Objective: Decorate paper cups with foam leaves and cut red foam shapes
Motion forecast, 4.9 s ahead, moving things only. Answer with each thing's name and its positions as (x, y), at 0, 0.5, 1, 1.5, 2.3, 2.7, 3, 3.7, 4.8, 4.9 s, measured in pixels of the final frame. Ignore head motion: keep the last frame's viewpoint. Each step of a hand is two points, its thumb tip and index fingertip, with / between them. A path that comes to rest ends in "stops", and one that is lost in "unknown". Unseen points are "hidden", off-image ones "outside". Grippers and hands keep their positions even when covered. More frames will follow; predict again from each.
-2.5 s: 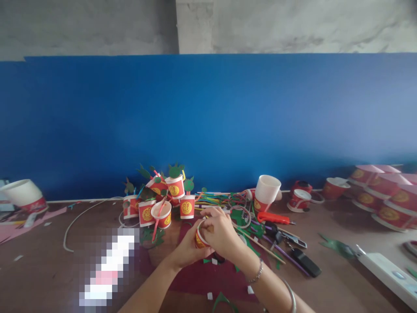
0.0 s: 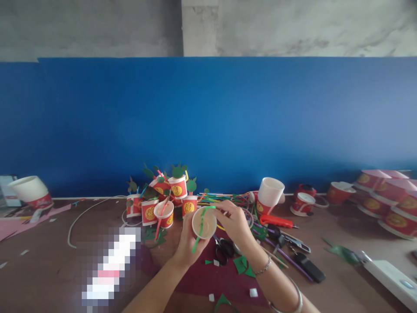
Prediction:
green plastic straw: (201, 228) (202, 230) (205, 235) (208, 245) (210, 249) (211, 251) (213, 252) (211, 249) (211, 245) (212, 244)
left hand: (209, 233)/(201, 212) (211, 236)/(202, 213) (207, 234)/(199, 216) (207, 235)/(201, 216) (208, 238)/(205, 219) (209, 239)/(206, 220) (207, 241)/(208, 221) (208, 239)/(206, 220) (204, 236)/(204, 219) (205, 236)/(204, 219)
right hand: (214, 210)/(209, 209) (209, 212)/(206, 216) (209, 219)/(208, 229) (211, 221)/(204, 223) (210, 217)/(206, 223) (210, 218)/(207, 225) (211, 222)/(207, 228) (213, 220)/(207, 225) (209, 216)/(206, 219) (209, 217)/(208, 216)

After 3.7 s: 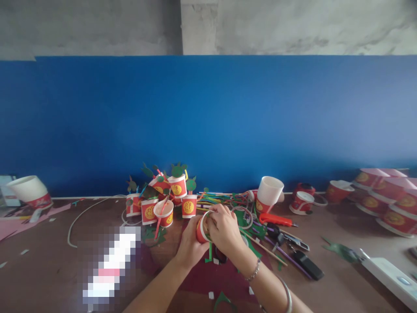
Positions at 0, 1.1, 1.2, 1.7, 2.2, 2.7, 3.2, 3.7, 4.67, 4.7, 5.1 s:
green plastic straw: (210, 248) (211, 243) (212, 242) (210, 240) (210, 241) (211, 243) (209, 241) (207, 234) (215, 248) stops
right hand: (212, 219)/(207, 224) (209, 215)/(205, 217) (209, 216)/(208, 215) (207, 216)/(204, 216) (211, 215)/(208, 220) (208, 219)/(206, 228) (205, 222)/(202, 227) (210, 214)/(202, 213) (213, 217)/(210, 221) stops

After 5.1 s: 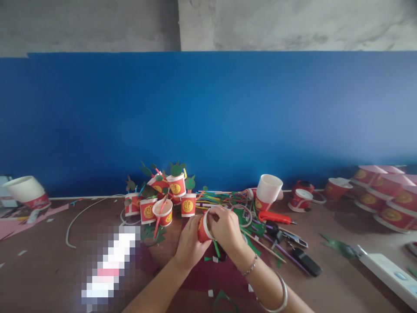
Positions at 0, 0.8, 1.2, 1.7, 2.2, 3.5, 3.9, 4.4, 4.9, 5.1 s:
green plastic straw: (216, 247) (214, 246) (210, 240) (214, 241) (218, 248) (212, 240) (214, 243) (214, 240) (218, 250) (217, 245)
left hand: (205, 236)/(205, 218) (206, 237)/(204, 217) (211, 240)/(207, 217) (206, 235)/(203, 213) (209, 237)/(203, 216) (216, 242)/(208, 217) (219, 250)/(211, 223) (214, 240)/(206, 216) (211, 239)/(206, 218) (210, 240)/(206, 215)
right hand: (213, 216)/(208, 220) (213, 214)/(209, 213) (212, 214)/(210, 209) (212, 213)/(212, 218) (208, 216)/(208, 222) (209, 218)/(199, 219) (207, 224)/(202, 227) (208, 217)/(207, 222) stops

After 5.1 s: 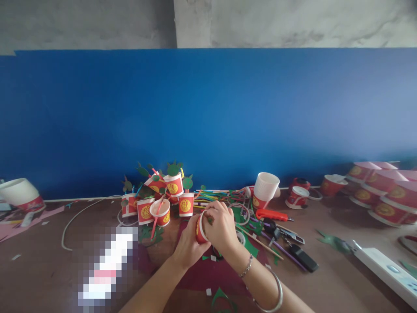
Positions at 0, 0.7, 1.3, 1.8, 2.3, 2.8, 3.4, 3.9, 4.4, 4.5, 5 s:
red paper cup with yellow emblem: (203, 228) (202, 227) (202, 225) (202, 227) (202, 225) (201, 227) (215, 242) (211, 232) (205, 227) stops
green plastic straw: (214, 244) (210, 228) (207, 216) (208, 225) (210, 235) (211, 243) (215, 249) (209, 235) (202, 231) stops
left hand: (208, 239)/(204, 214) (204, 236)/(203, 216) (207, 235)/(202, 216) (208, 238)/(203, 216) (207, 234)/(200, 216) (209, 237)/(202, 216) (220, 259)/(215, 231) (219, 255)/(212, 221) (215, 238)/(209, 215) stops
right hand: (207, 216)/(203, 221) (207, 218)/(203, 219) (209, 218)/(204, 214) (207, 219)/(202, 221) (208, 216)/(210, 223) (207, 221)/(205, 225) (210, 220)/(213, 226) (211, 199)/(212, 206) (215, 199)/(213, 203) (214, 199)/(213, 204) (211, 199)/(211, 203)

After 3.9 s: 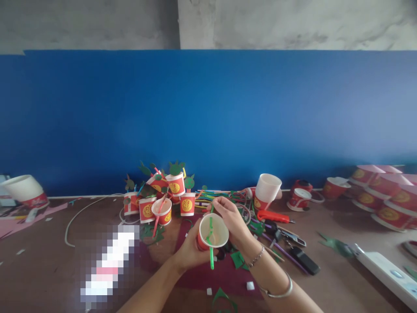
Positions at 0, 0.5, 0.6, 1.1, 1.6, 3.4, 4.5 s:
red paper cup with yellow emblem: (212, 232) (206, 227) (205, 226) (204, 226) hidden hidden (206, 227)
green plastic straw: (211, 235) (204, 231) (203, 228) (201, 229) (204, 234) (200, 209) (205, 220)
left hand: (220, 255)/(214, 221) (216, 238)/(210, 216) stops
right hand: (213, 199)/(214, 206) (217, 199)/(215, 203) (216, 199)/(215, 204) (213, 199)/(213, 204) (213, 203)/(214, 208) (197, 229)/(194, 235) (210, 214)/(210, 216)

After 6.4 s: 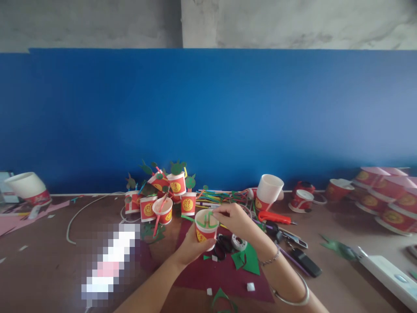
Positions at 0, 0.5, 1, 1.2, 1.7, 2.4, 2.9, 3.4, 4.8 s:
red paper cup with yellow emblem: (207, 229) (211, 227) (217, 228) (223, 228) (222, 229) (217, 230) (218, 231) stops
green plastic straw: (207, 221) (213, 218) (218, 215) (222, 214) (221, 214) (218, 218) (218, 210) stops
left hand: (217, 239)/(215, 228) (212, 234)/(212, 216) (203, 213)/(205, 215) (213, 213)/(213, 220) (217, 209)/(220, 215) (217, 215)/(223, 216) (214, 208)/(220, 206) (214, 209)/(217, 208) (216, 210)/(216, 210)
right hand: (213, 213)/(213, 222) (214, 213)/(221, 224) (219, 211)/(225, 221) (224, 212)/(229, 222) (221, 214)/(227, 223) (218, 214)/(217, 222) (220, 205)/(220, 216) (218, 202)/(219, 212) (217, 201)/(213, 203)

